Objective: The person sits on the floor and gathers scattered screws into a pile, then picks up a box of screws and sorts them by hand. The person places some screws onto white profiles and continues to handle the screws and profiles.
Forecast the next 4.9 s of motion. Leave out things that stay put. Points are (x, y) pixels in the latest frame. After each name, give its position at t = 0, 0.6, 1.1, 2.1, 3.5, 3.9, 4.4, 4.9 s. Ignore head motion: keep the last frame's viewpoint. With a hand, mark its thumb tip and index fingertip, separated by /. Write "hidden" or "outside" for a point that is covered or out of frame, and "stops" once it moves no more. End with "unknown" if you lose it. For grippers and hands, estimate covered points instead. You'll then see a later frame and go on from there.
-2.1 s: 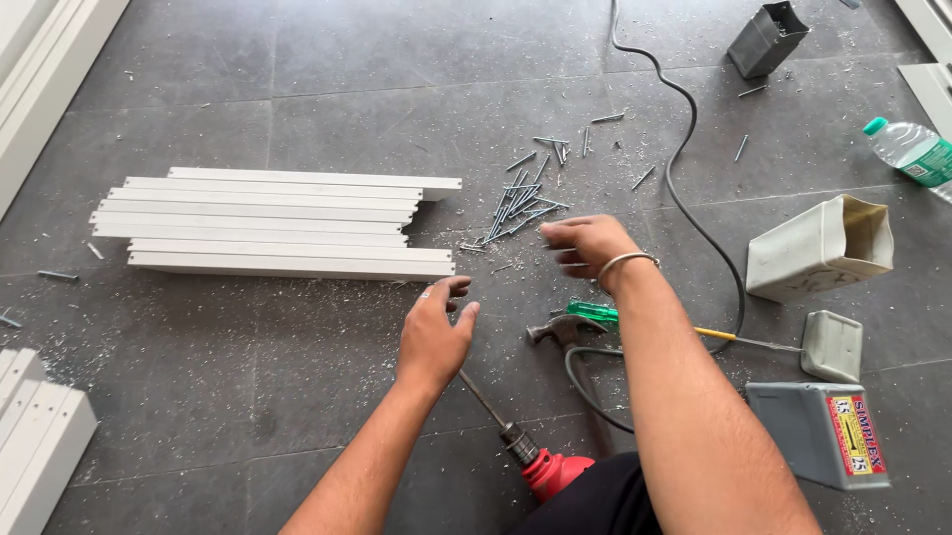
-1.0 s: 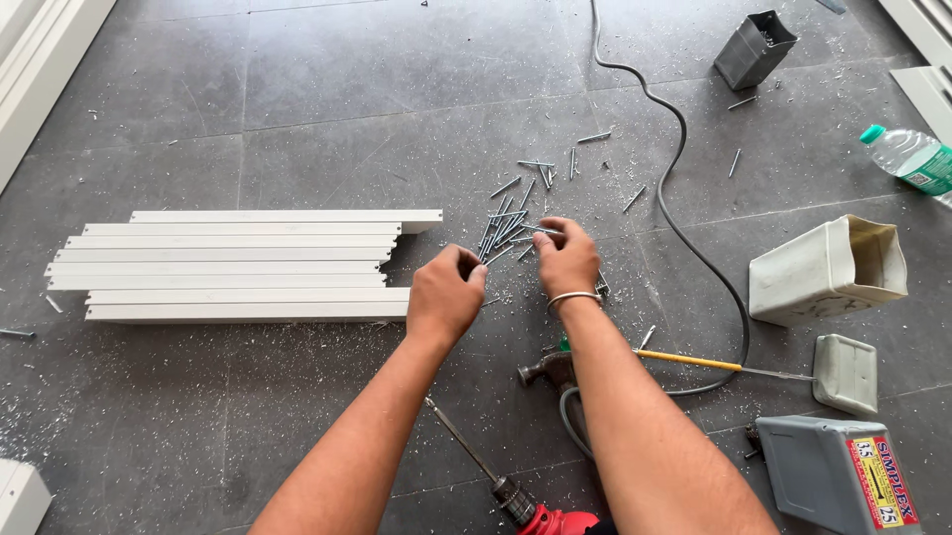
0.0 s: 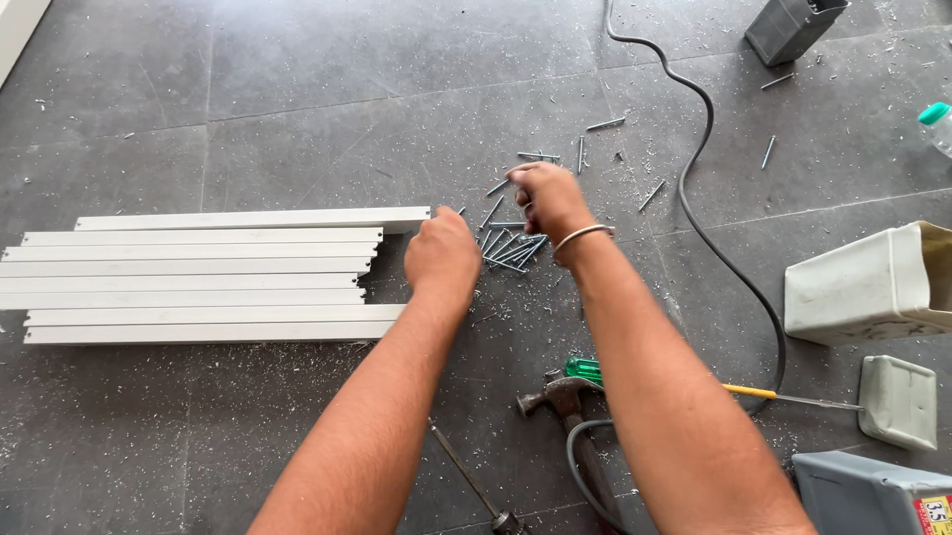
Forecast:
pile of silver screws: (510, 247) (510, 247) (510, 252) (536, 228) (543, 224) (546, 250) (529, 296) (542, 311)
long silver screw: (776, 82) (776, 82) (776, 82) (776, 82) hidden (765, 179) hidden hidden
long silver screw: (652, 195) (652, 195) (652, 195) (652, 195) (652, 195) (652, 195) (619, 184) hidden
left hand: (453, 232)/(447, 232) (452, 239)/(441, 233) (479, 265)/(467, 254) (559, 244)/(539, 194) (582, 252)/(575, 198) (584, 278)/(562, 227) (538, 266)/(487, 223) (548, 343)/(541, 291)
right hand: (515, 173)/(504, 175) (523, 189)/(529, 185) (521, 177)/(520, 174) (671, 168)/(687, 148) (784, 112)/(786, 103) (764, 187)/(761, 176) (605, 197)/(618, 179) (554, 288)/(542, 262)

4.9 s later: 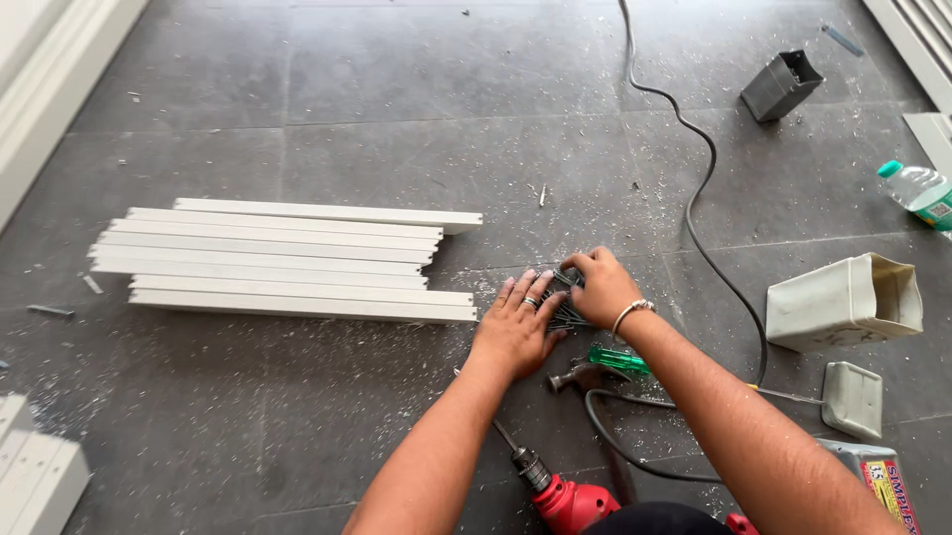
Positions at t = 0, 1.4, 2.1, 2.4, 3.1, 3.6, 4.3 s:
pile of silver screws: (559, 305) (459, 382) (328, 447) stops
left hand: (563, 331)/(558, 288) (449, 408)/(457, 378) outside/(28, 513) outside outside outside outside/(15, 467)
right hand: (570, 286)/(560, 264) (477, 365)/(476, 359) (363, 456)/(348, 432) (388, 439)/(379, 416) (377, 427)/(361, 409) (369, 428)/(366, 392) (371, 423)/(369, 391)

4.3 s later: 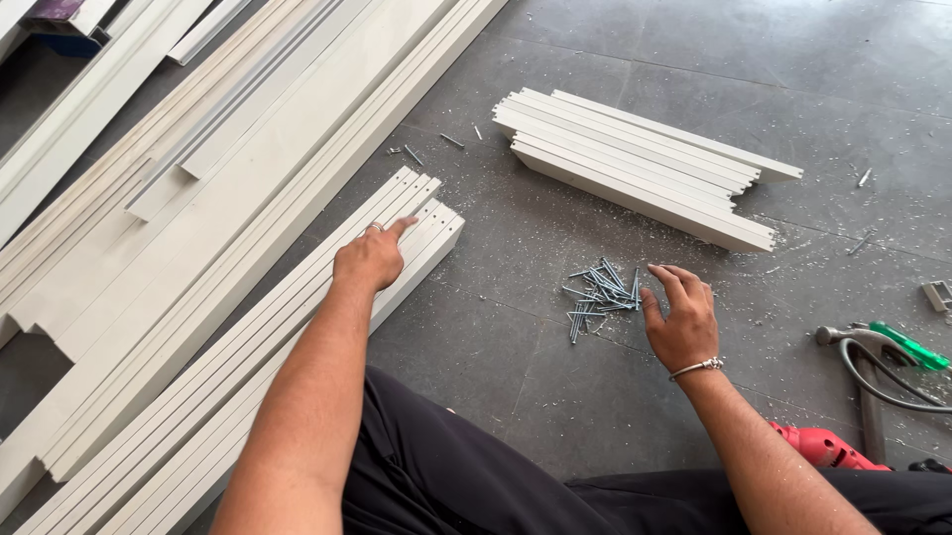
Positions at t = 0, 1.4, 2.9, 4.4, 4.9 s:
handful of long silver screws: hidden hidden (546, 274) (539, 294) (564, 270)
left hand: (386, 248)/(408, 219) (566, 310)/(560, 293) (544, 269)/(543, 253) (536, 257)/(557, 266) (577, 273)/(585, 228)
right hand: (643, 292)/(652, 267) (605, 323)/(604, 314) (617, 295)/(614, 285) (598, 303)/(599, 291) (589, 338)/(599, 338)

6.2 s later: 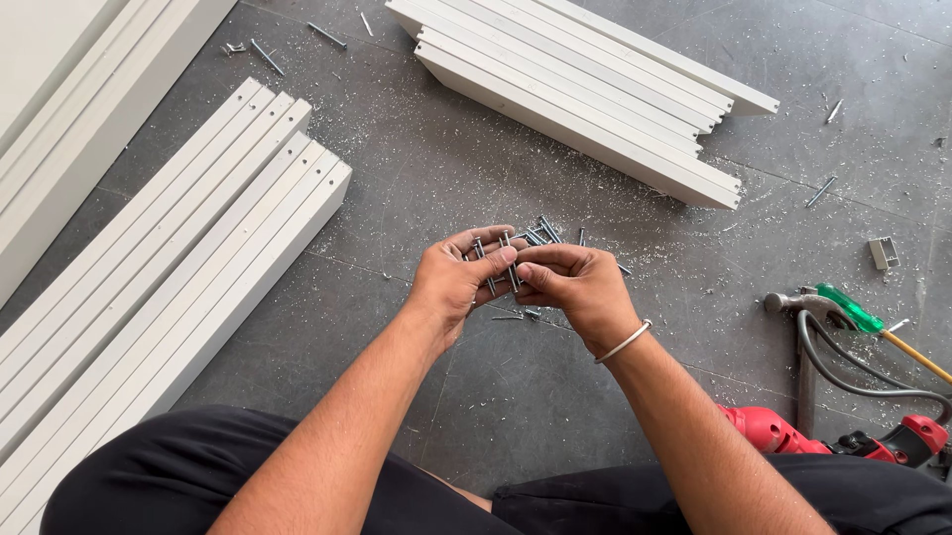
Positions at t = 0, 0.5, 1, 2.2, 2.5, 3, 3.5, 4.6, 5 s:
handful of long silver screws: (488, 265) (486, 263) (472, 257) (453, 264) (454, 257) (461, 271) (488, 283) (493, 249) (486, 239)
left hand: (508, 249)/(510, 230) (506, 247)/(509, 231) (480, 232)/(490, 216) (447, 212)/(473, 230) (450, 208)/(476, 227) (461, 218)/(485, 235) (481, 231)/(513, 251) (503, 254)/(514, 202) (505, 241)/(504, 212)
right hand: (528, 266)/(520, 255) (533, 264)/(524, 256) (548, 254)/(536, 244) (537, 286)/(523, 273) (538, 264)/(536, 251) (545, 260)/(533, 250) (533, 265)/(525, 254) (566, 235)/(555, 233) (531, 255)/(522, 253)

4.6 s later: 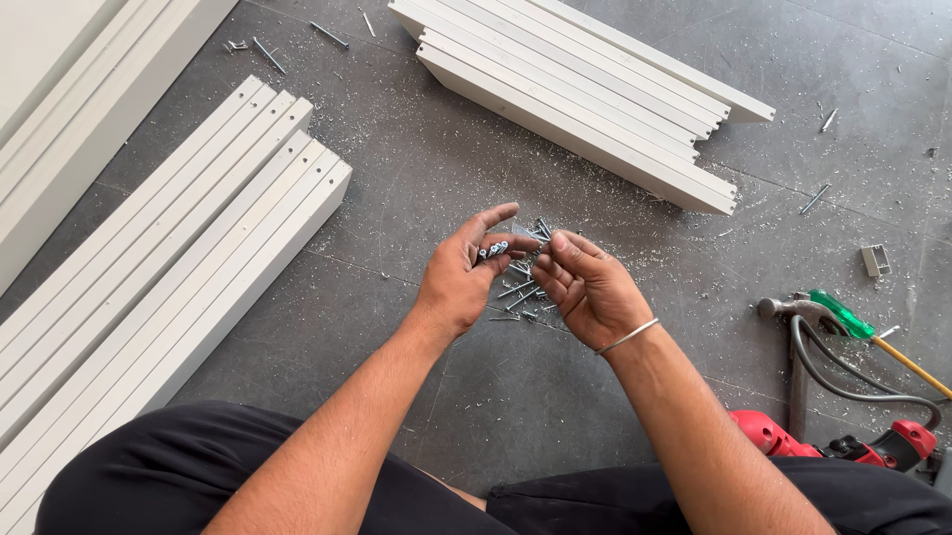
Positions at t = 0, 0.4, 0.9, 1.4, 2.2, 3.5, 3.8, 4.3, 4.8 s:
handful of long silver screws: (492, 251) (485, 241) (461, 271) (461, 271) (464, 273) (480, 270) (495, 284) (465, 279) (461, 277)
left hand: (503, 256)/(514, 205) (505, 244)/(503, 215) (468, 242)/(481, 230) (471, 243)/(482, 231) (476, 246)/(485, 233) (506, 239)/(516, 254) (482, 235)/(524, 260) (472, 235)/(490, 255) (464, 232)/(482, 249)
right hand: (565, 239)/(553, 236) (530, 258)/(521, 256) (528, 287)/(527, 279) (525, 284)/(531, 277) (545, 260)/(547, 256) (541, 257)/(534, 258) (531, 262)/(519, 259) (587, 228)/(582, 215) (548, 262)/(551, 255)

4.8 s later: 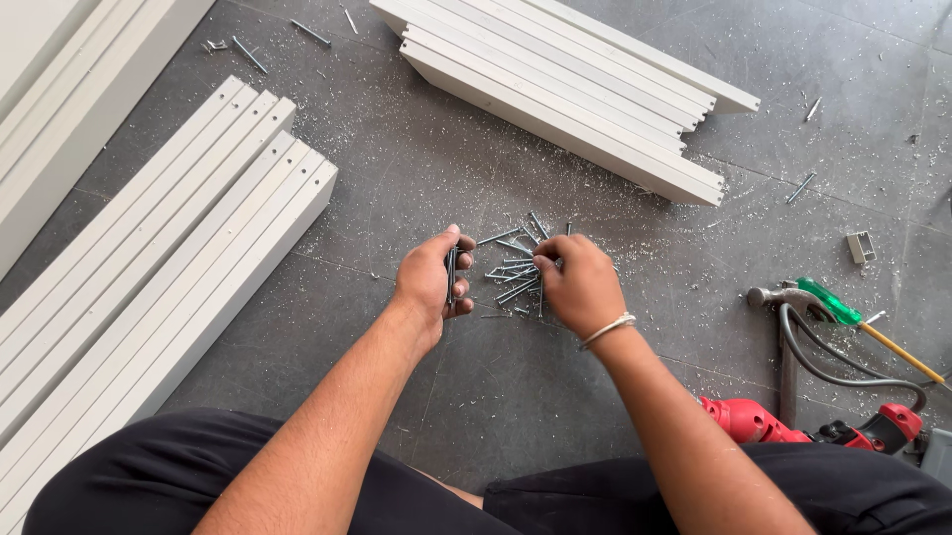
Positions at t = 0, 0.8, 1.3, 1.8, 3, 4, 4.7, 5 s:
handful of long silver screws: (451, 276) (458, 276) (487, 271) (483, 271) (481, 269) (459, 281) (475, 259) (476, 257)
left hand: (453, 231)/(472, 248) (461, 232)/(484, 250) (530, 276)/(525, 271) (514, 268)/(519, 272) (511, 262)/(518, 260) (463, 236)/(471, 260) (506, 240)/(516, 247) (506, 243)/(518, 244)
right hand: (538, 258)/(541, 251) (560, 229)/(542, 226) (546, 238)/(536, 237) (544, 239)/(527, 235) (523, 273)/(520, 265) (536, 258)/(541, 253) (516, 257)/(527, 226) (517, 257)/(528, 231)

